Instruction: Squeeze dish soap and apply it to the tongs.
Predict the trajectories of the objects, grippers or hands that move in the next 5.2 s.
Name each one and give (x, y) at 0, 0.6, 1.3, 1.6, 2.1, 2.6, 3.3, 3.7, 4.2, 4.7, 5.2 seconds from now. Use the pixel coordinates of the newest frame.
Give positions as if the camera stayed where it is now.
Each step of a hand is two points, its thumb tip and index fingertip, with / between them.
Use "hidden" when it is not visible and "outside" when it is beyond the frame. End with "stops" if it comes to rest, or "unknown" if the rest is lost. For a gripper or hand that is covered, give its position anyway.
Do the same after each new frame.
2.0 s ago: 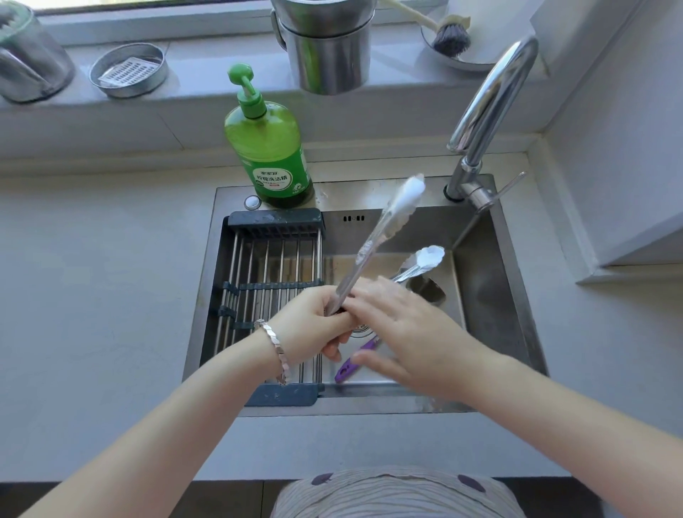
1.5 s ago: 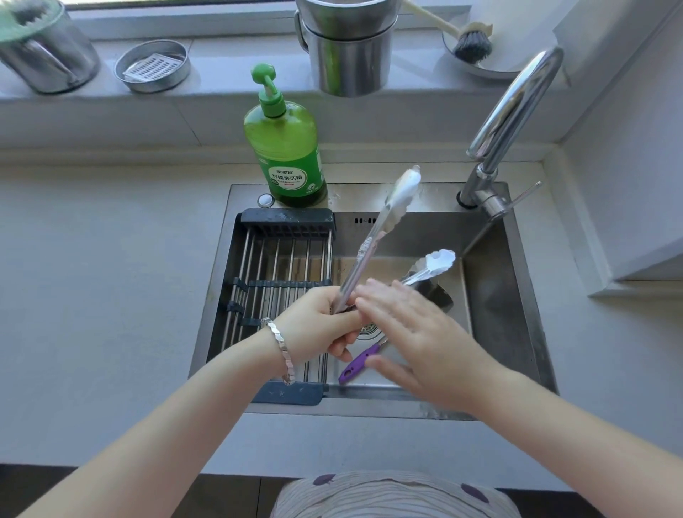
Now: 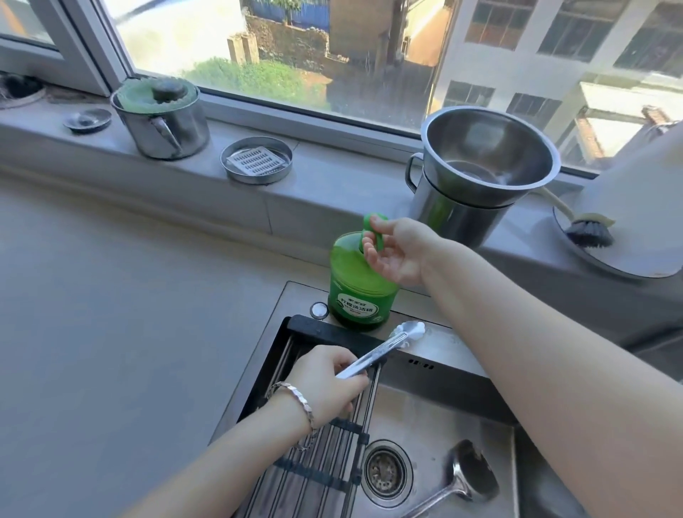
metal tongs: (374, 355) (396, 389) (521, 503) outside outside outside outside outside outside outside outside
left hand: (362, 376)/(364, 384) (398, 417)/(400, 406) outside outside outside outside outside outside outside outside outside
right hand: (363, 219)/(363, 236) (425, 284)/(396, 301) outside/(526, 459) outside/(524, 468) outside/(511, 486) outside outside outside outside outside outside

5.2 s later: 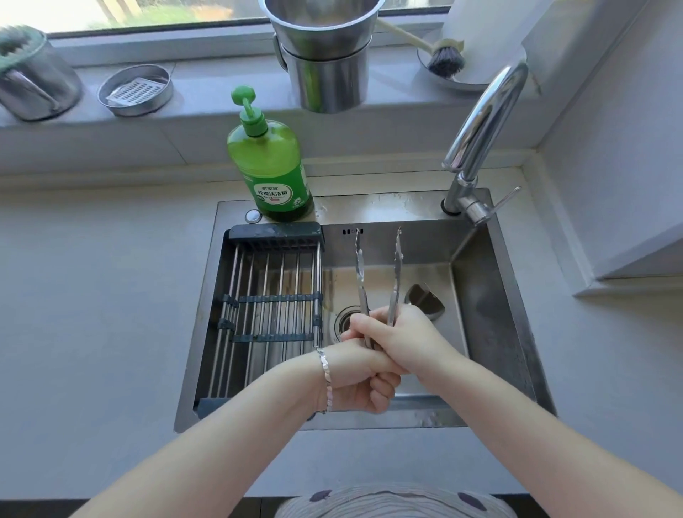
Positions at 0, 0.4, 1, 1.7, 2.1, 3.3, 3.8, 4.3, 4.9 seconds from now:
metal tongs: (380, 294) (405, 306) (385, 291) (397, 292) (383, 316) hidden (409, 305) (414, 312) (416, 252)
left hand: (409, 375)/(398, 367) (357, 327)/(359, 230) (372, 309)/(339, 313) (376, 304)/(336, 325) (377, 325)/(342, 338) unknown
right hand: (350, 321)/(344, 340) (381, 333)/(415, 345) (410, 309)/(410, 264) (396, 339)/(376, 291) (405, 327)/(393, 273) unknown

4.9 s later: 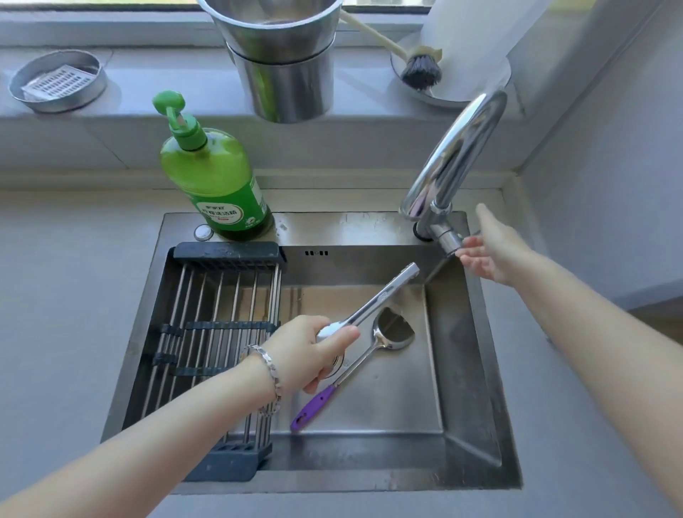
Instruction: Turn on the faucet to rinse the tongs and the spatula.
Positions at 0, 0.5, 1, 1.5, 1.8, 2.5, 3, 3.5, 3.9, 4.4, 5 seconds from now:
metal tongs: (369, 305) (378, 294) (369, 296) (360, 297) (355, 311) (359, 301) (352, 302) (381, 329) (411, 310) (399, 276) (401, 279)
left hand: (356, 325)/(341, 352) (365, 315)/(347, 339) (355, 319)/(341, 349) (349, 320)/(337, 350) (355, 335)/(345, 367) (349, 282)/(359, 333) (363, 300)/(359, 332) (384, 250)/(388, 267) (413, 270)/(407, 273) (410, 268)/(386, 278) (404, 252)/(385, 283)
right hand: (479, 208)/(463, 243) (489, 226)/(469, 243) (489, 236)/(471, 252) (432, 228)/(405, 255) (393, 222)/(368, 254) (391, 203)/(378, 248) (383, 215)/(361, 253) (354, 272)/(349, 282) (367, 297)/(357, 277) (487, 228)/(465, 252) (468, 230)/(455, 254)

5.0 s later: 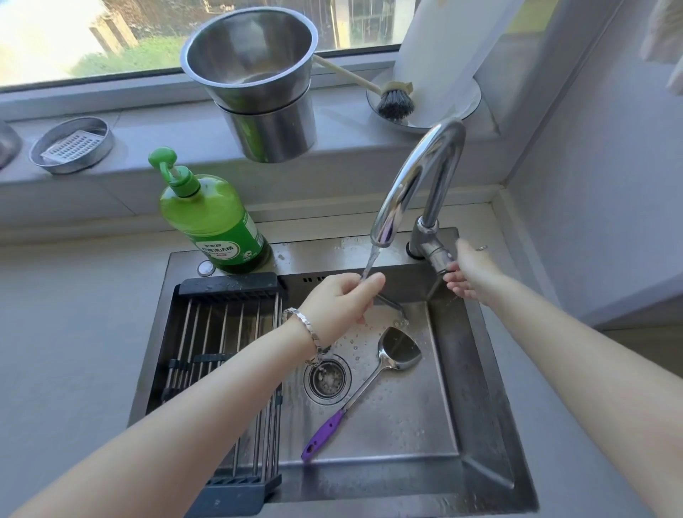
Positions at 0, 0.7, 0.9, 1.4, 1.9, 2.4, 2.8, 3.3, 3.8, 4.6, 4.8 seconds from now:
metal tongs: (384, 300) (343, 294) (338, 300) (303, 305) (320, 308) (398, 305) (332, 349) (312, 342) (387, 314) (341, 341) (331, 346)
left hand: (384, 274)/(369, 305) (337, 255)/(337, 289) (309, 262)/(317, 290) (250, 275)/(262, 300) (287, 288)/(290, 324) (359, 294)/(360, 320) (314, 362)/(311, 346) (294, 367)/(285, 358) (371, 324)/(351, 322) (327, 362)/(327, 373) (322, 354)/(311, 380)
right hand: (455, 245)/(444, 270) (344, 283)/(350, 307) (349, 307)/(342, 311) (352, 309)/(338, 301) (382, 296)/(372, 306) (464, 277)/(456, 286) (385, 305)/(383, 317) (358, 320)/(347, 310) (442, 284)/(434, 276) (355, 295)/(338, 308) (346, 300)/(346, 296)

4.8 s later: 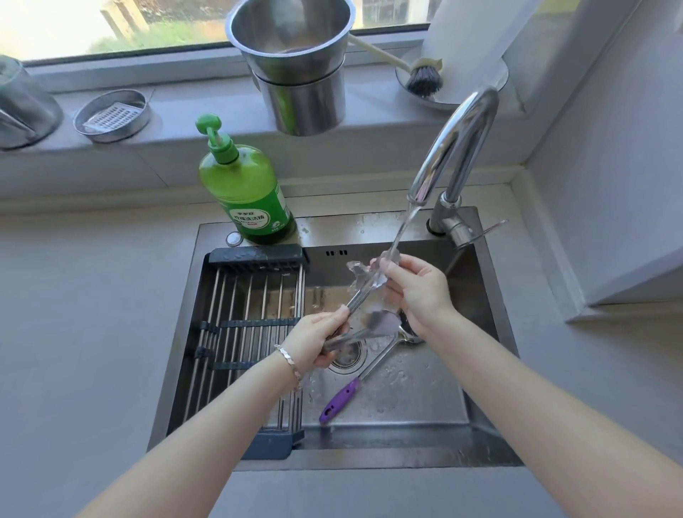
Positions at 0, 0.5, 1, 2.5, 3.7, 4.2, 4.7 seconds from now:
metal tongs: (361, 304) (391, 293) (395, 270) (358, 245) (366, 322) (324, 291) (319, 293)
metal spatula with purple handle: (377, 360) (377, 360) (377, 360) (410, 293) (411, 288) (364, 288) (354, 284)
left hand: (352, 312)/(343, 334) (380, 293)/(385, 294) (392, 270)/(395, 267) (398, 272)/(389, 261) (391, 244)/(380, 266) (317, 255)/(315, 270) (301, 260)/(301, 275)
right hand: (376, 263)/(376, 259) (450, 340)/(444, 342) (433, 357)/(429, 359) (415, 294)/(409, 297) (413, 283)/(411, 290) (382, 301)/(373, 313) (358, 314)/(343, 288)

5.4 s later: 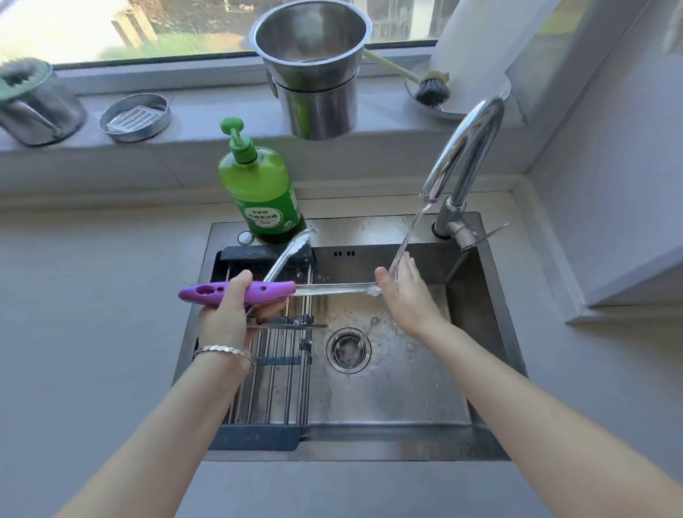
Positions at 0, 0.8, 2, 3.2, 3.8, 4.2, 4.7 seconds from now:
metal tongs: (277, 278) (289, 289) (333, 307) (334, 268) (393, 244) (423, 277) hidden
metal spatula with purple handle: (315, 289) (329, 318) (376, 307) (385, 300) (396, 312) (408, 299) (391, 305)
left hand: (255, 273)/(250, 286) (281, 281)/(284, 285) (306, 295)/(310, 309) (412, 274)/(389, 281) (429, 259)/(407, 275) (426, 237)/(404, 256) (406, 253)/(382, 269)
right hand: (376, 264)/(397, 250) (416, 342)/(405, 335) (479, 291)/(483, 299) (373, 298)/(364, 287) (389, 306)/(387, 296) (468, 325)/(459, 318) (469, 236)/(490, 226)

